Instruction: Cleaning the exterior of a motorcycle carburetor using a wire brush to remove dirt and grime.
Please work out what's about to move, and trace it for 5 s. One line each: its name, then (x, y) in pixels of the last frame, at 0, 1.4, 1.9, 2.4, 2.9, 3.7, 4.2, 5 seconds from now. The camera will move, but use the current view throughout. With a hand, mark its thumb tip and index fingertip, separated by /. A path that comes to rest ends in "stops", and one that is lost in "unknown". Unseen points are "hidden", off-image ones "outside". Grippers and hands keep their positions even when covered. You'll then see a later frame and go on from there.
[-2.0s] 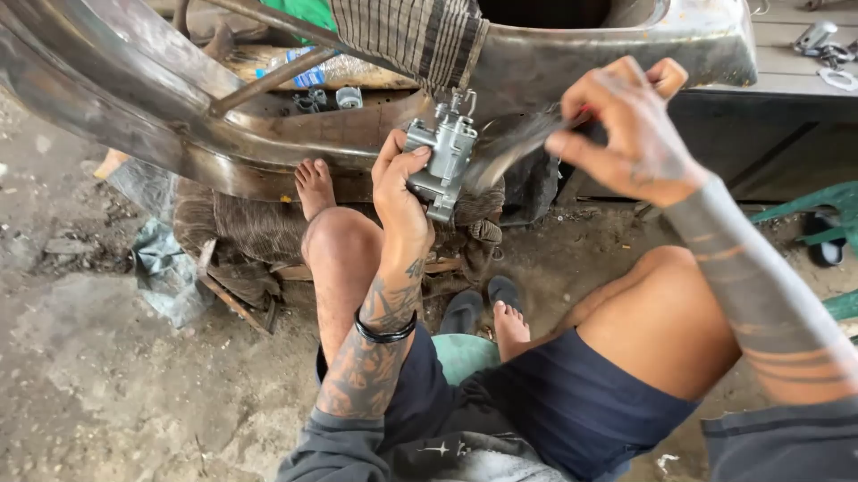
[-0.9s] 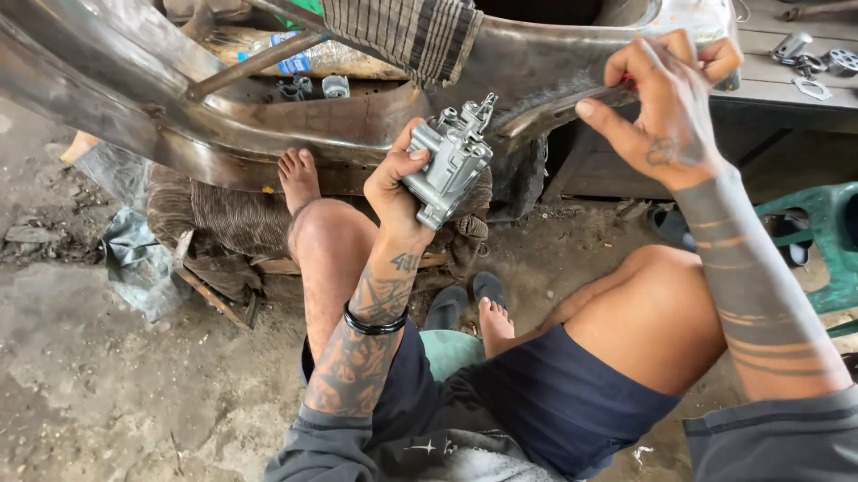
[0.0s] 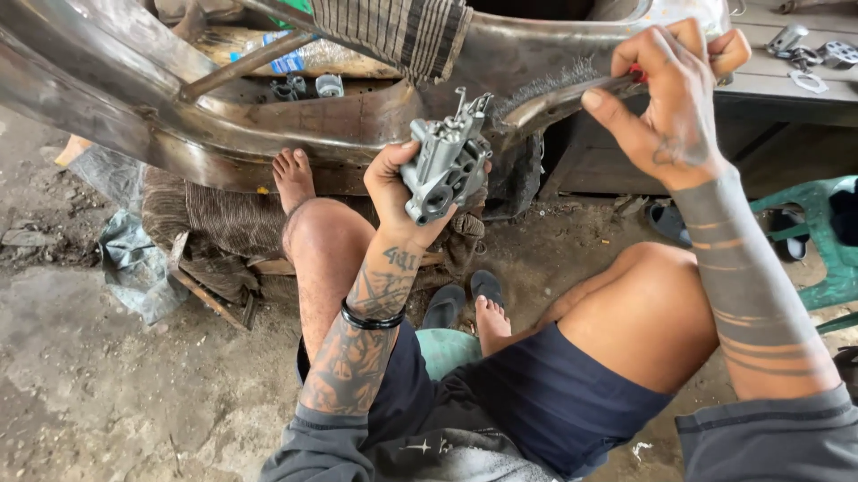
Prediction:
silver metal carburetor: (448, 161) (449, 160) (447, 151) (443, 152) (446, 148) (422, 139) (429, 137) (431, 141)
wire brush with red handle: (576, 96) (591, 78) (526, 147) (545, 96) (540, 116) (525, 112) (525, 111) (536, 104)
left hand: (415, 146)/(438, 137) (420, 144)/(451, 133) (421, 143)/(429, 142) (412, 140)/(433, 132) (418, 137)/(440, 134) (395, 135)/(412, 130) (403, 131)/(423, 125) (400, 131)/(422, 125)
right hand: (590, 101)/(625, 80) (594, 88)/(643, 70) (536, 156)/(569, 123) (555, 92)/(594, 81) (555, 116)/(573, 111) (537, 113)/(572, 96) (535, 116)/(573, 96) (547, 109)/(586, 91)

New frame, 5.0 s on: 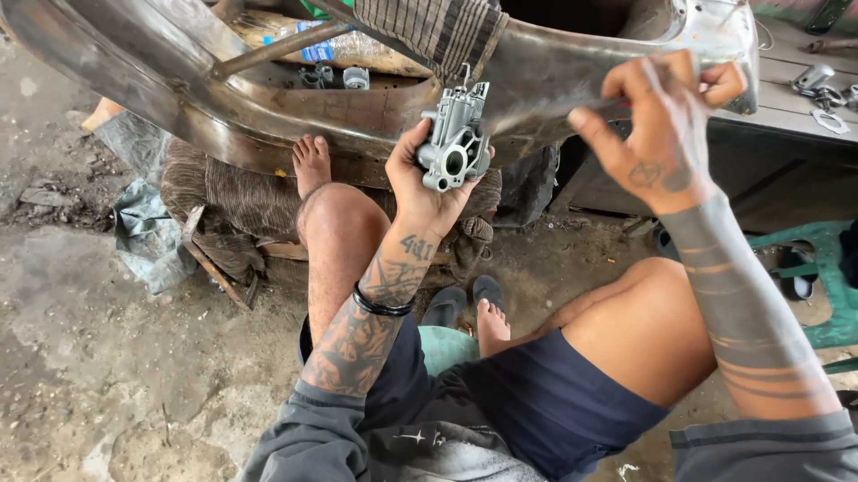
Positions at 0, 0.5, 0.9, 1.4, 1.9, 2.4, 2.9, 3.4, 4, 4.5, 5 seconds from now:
silver metal carburetor: (456, 137) (447, 132) (410, 123) (413, 120) (433, 123) (478, 154) (471, 130) (421, 118) (424, 117) (442, 117) (459, 133)
wire brush with red handle: (563, 110) (533, 141) (521, 139) (506, 163) (526, 137) (563, 136) (556, 137) (511, 160) (503, 170) (525, 144) (574, 107)
left hand: (427, 124)/(449, 120) (417, 125)/(429, 122) (381, 130)/(389, 119) (402, 135)/(398, 155) (401, 116)/(425, 111) (455, 141)/(492, 155) (453, 128)/(463, 128) (407, 109)/(403, 106) (400, 100)/(408, 100) (419, 98)/(434, 109) (438, 119)/(462, 127)
right hand: (574, 116)/(613, 102) (541, 138)/(581, 130) (527, 138)/(564, 132) (526, 156)/(538, 189) (529, 130)/(581, 128) (558, 154)/(607, 128) (567, 138)/(603, 133) (535, 167)/(541, 173) (529, 180)/(528, 191) (544, 150)/(572, 151) (584, 122)/(618, 128)

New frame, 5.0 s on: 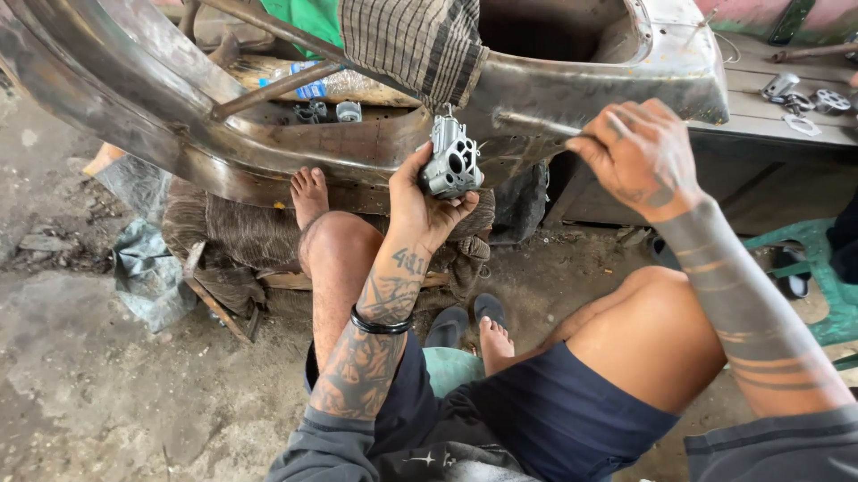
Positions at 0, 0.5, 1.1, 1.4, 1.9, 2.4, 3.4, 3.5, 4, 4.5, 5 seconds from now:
silver metal carburetor: (450, 158) (453, 160) (459, 158) (459, 162) (462, 163) (471, 171) (474, 182) (475, 182) (473, 169) (474, 171) (485, 177)
wire brush with red handle: (556, 129) (513, 172) (491, 184) (527, 155) (504, 181) (526, 164) (570, 135) (582, 115) (582, 127) stops
left hand: (431, 147)/(453, 153) (432, 136)/(461, 156) (433, 139)/(468, 158) (440, 146)/(470, 154) (444, 148)/(472, 145) (453, 149)/(468, 157) (453, 153)/(481, 167) (454, 156)/(483, 163) (494, 171)/(469, 177) (505, 186)/(474, 183) (513, 193)/(482, 192)
right hand: (566, 141)/(599, 145) (535, 170)/(542, 176) (502, 189)/(514, 177) (541, 162)/(551, 159) (524, 191)/(533, 175) (535, 174)/(546, 159) (577, 140)/(592, 132) (593, 121)/(618, 118) (592, 132)/(606, 126) (587, 137)/(615, 122) (588, 140)/(614, 129)

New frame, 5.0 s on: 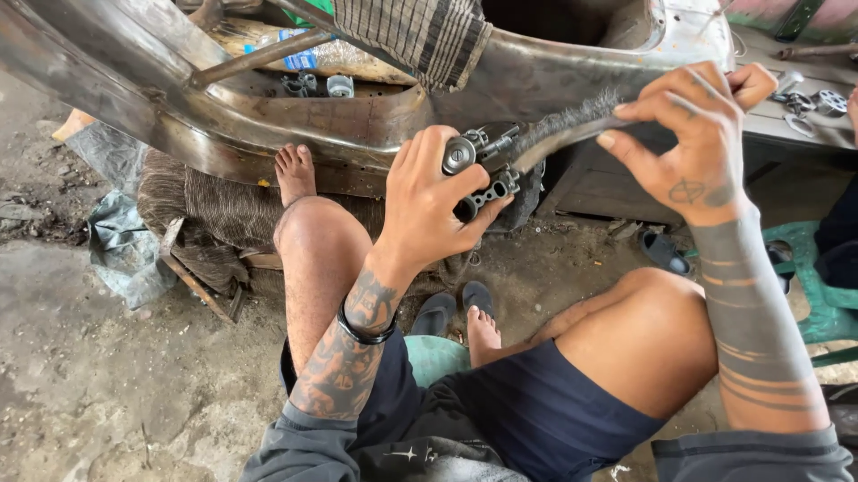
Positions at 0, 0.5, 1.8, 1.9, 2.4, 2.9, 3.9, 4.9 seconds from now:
silver metal carburetor: (480, 169) (483, 176) (485, 187) (492, 185) (515, 198) (552, 197) (429, 163) (444, 155)
wire brush with red handle: (590, 125) (593, 130) (592, 126) (616, 122) (627, 91) (594, 133) (554, 122) (555, 135)
left hand: (509, 189)/(476, 185) (513, 197)/(480, 189) (516, 210)/(481, 202) (519, 213)/(482, 205) (535, 224)/(502, 214) (539, 218)/(533, 207) (439, 195)/(419, 169) (455, 188)/(431, 161)
right hand: (592, 133)/(621, 123) (596, 137)/(623, 128) (606, 132)/(622, 121) (623, 130)/(641, 122) (643, 102)/(645, 115) (604, 137)/(600, 149) (577, 137)/(566, 122) (576, 140)/(582, 136)

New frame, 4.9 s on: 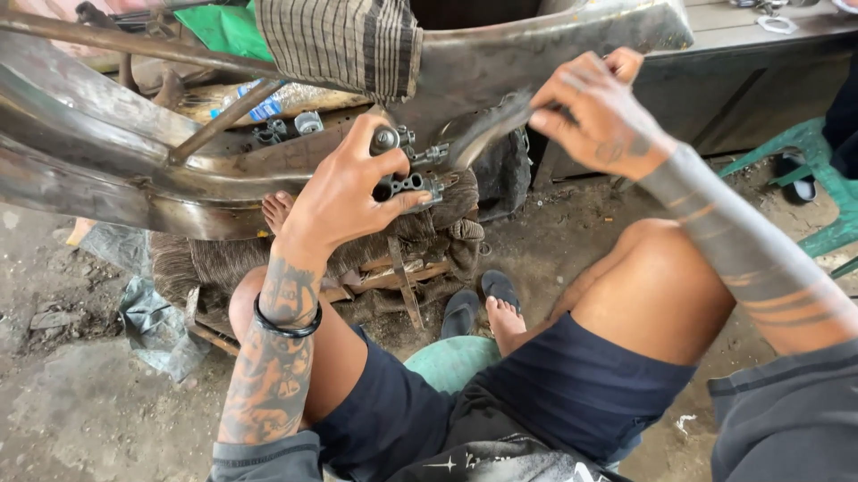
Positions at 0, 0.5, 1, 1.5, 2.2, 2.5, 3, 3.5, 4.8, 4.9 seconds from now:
wire brush with red handle: (509, 118) (520, 107) (500, 132) (516, 105) (502, 128) (504, 128) (508, 127) (520, 99) (517, 114) (540, 94)
right hand: (529, 117)/(536, 111) (536, 97)/(552, 90) (516, 126)/(529, 117) (534, 98)/(554, 90) (514, 125)/(530, 109) (521, 125)/(535, 107) (520, 123)/(537, 111) (527, 91)/(549, 83) (531, 108)/(545, 106) (553, 80)/(574, 80)

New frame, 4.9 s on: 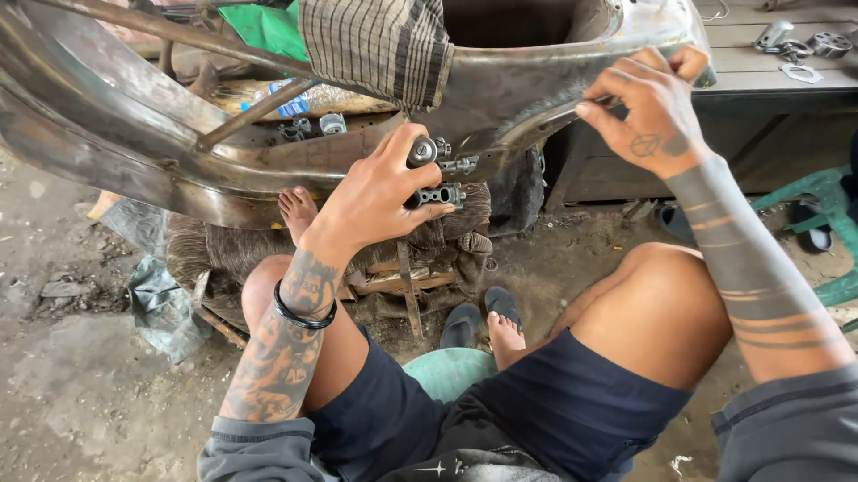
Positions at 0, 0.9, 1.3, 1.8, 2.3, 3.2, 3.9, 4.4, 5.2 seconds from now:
wire brush with red handle: (560, 116) (553, 117) (538, 139) (545, 125) (530, 142) (526, 143) (555, 119) (533, 143) (541, 138)
right hand: (574, 104)/(594, 106) (564, 114)/(582, 109) (554, 135)/(570, 127) (557, 117)/(578, 113) (545, 139)/(559, 130) (543, 140)/(556, 135) (578, 108)/(592, 112) (552, 142)/(560, 138) (565, 137)/(571, 130)

